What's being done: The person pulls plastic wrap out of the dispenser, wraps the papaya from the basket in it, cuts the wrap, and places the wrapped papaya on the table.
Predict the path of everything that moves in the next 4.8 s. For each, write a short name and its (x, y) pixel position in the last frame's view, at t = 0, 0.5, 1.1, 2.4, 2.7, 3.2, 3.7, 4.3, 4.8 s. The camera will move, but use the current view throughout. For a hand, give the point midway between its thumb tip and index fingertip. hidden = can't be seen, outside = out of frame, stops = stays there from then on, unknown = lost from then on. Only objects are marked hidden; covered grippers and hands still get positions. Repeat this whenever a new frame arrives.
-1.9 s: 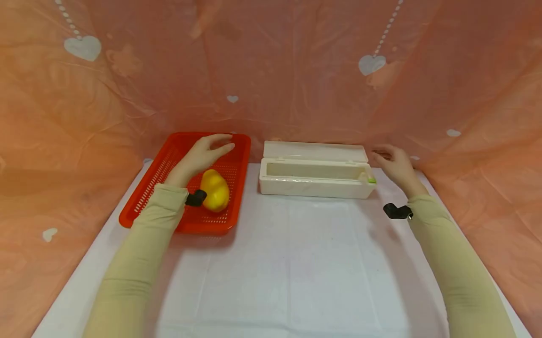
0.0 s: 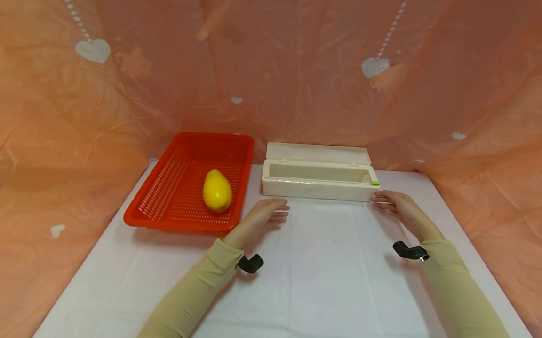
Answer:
clear plastic wrap sheet: (318, 186) (318, 186) (318, 186) (318, 189) (320, 190) (322, 187) (324, 186) (324, 174) (325, 170)
left hand: (283, 204) (272, 202) (262, 191) (270, 189) (272, 185) (272, 178) (274, 177) (272, 164) (274, 151)
right hand: (375, 194) (370, 198) (367, 197) (362, 198) (365, 193) (368, 186) (369, 185) (371, 174) (376, 166)

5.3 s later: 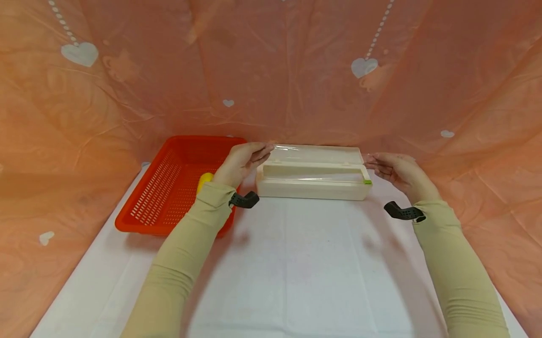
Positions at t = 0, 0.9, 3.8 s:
clear plastic wrap sheet: (317, 164) (317, 159) (319, 144)
left hand: (264, 142) (264, 134) (259, 107)
right hand: (369, 155) (371, 151) (367, 182)

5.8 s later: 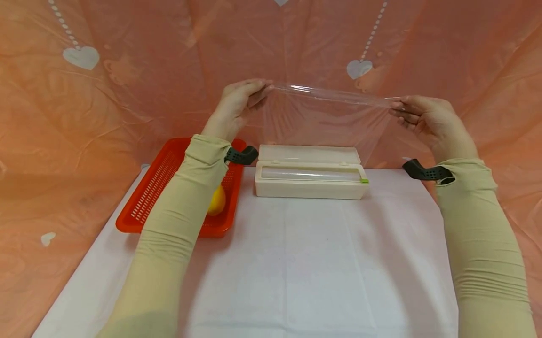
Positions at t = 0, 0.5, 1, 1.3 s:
clear plastic wrap sheet: hidden (322, 129) (326, 141) (327, 157)

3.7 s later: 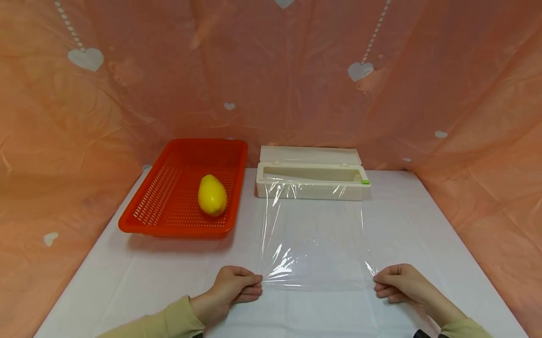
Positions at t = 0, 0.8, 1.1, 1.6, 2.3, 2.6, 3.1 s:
right hand: (370, 281) (377, 283) (378, 276) (353, 217) (277, 168) (245, 161) (213, 163)

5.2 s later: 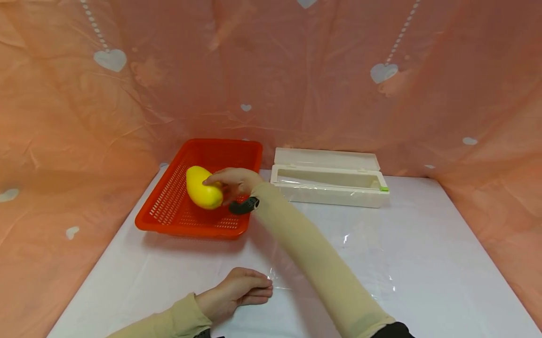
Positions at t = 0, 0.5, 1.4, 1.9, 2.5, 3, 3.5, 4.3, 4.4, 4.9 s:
yellow papaya: (204, 188) (220, 175) (307, 192) (331, 225) (330, 248) stops
right hand: (201, 183) (223, 167) (310, 186) (333, 219) (331, 243) (334, 246) (338, 244) (341, 243) (341, 243) (345, 241)

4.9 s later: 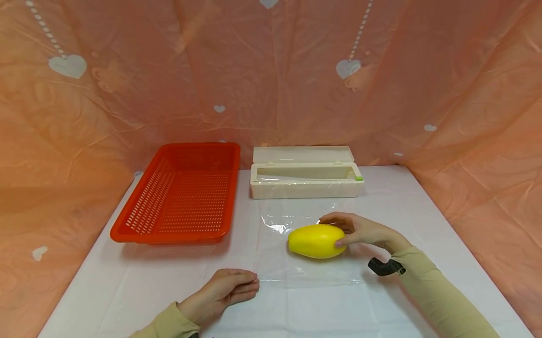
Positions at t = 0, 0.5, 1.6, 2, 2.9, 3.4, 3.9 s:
clear plastic wrap sheet: (309, 235) (309, 235) (310, 231) (309, 229) (310, 228) (310, 226) (309, 222)
right hand: (325, 232) (364, 234) (368, 279) (364, 277) (366, 270) (364, 266) (365, 259)

